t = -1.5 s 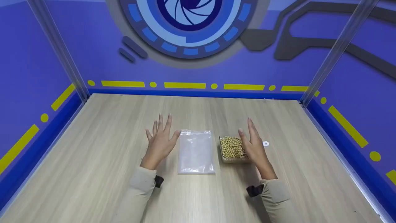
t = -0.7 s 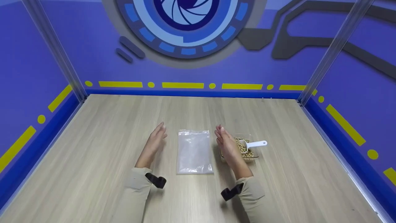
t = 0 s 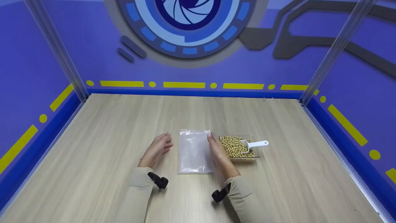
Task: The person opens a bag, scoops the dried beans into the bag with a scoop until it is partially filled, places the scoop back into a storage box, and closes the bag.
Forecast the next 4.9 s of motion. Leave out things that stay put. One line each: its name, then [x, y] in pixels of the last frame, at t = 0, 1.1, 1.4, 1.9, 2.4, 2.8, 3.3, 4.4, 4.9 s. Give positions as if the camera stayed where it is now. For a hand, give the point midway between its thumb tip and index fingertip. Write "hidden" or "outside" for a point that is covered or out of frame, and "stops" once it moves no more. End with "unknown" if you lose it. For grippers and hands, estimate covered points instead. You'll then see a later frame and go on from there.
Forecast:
clear plastic zip bag: [196, 152] [187, 153] [188, 154] [188, 154] [189, 152] [192, 151] [193, 152] [191, 157] [189, 159]
left hand: [171, 137] [175, 140] [177, 141] [177, 141] [179, 136] [183, 135] [187, 134] [192, 137] [193, 138]
right hand: [213, 136] [209, 142] [208, 142] [205, 142] [207, 140] [210, 140] [212, 143] [212, 141] [210, 147]

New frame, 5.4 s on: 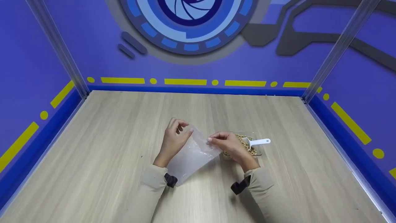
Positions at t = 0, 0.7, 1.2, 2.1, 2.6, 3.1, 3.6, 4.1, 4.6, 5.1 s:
left hand: [193, 130] [205, 140] [204, 141] [204, 143] [203, 145] [203, 145] [202, 146] [201, 146] [201, 149] [200, 151]

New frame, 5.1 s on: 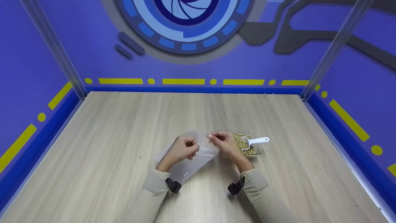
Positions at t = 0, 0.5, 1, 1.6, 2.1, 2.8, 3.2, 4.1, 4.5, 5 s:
clear plastic zip bag: [187, 157] [189, 157] [190, 156] [190, 150] [192, 148] [194, 150] [194, 151] [193, 157] stops
left hand: [199, 151] [199, 154] [197, 156] [195, 157] [194, 154] [196, 144] [198, 134] [203, 141] stops

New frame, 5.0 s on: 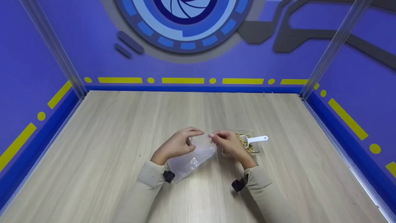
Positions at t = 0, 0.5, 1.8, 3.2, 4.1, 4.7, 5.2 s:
right hand: [212, 139] [213, 140] [246, 136] [249, 145] stops

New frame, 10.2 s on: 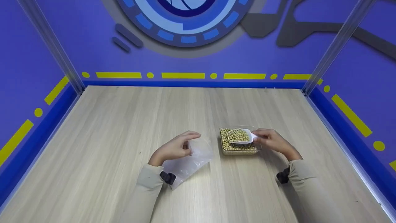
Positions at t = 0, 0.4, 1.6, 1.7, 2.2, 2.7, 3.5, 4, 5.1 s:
white plastic scoop: [243, 136] [243, 136] [243, 134] [242, 134] [236, 135] [228, 136] [220, 140] stops
right hand: [253, 139] [253, 138] [253, 137] [253, 136] [247, 136] [239, 138] [231, 141] stops

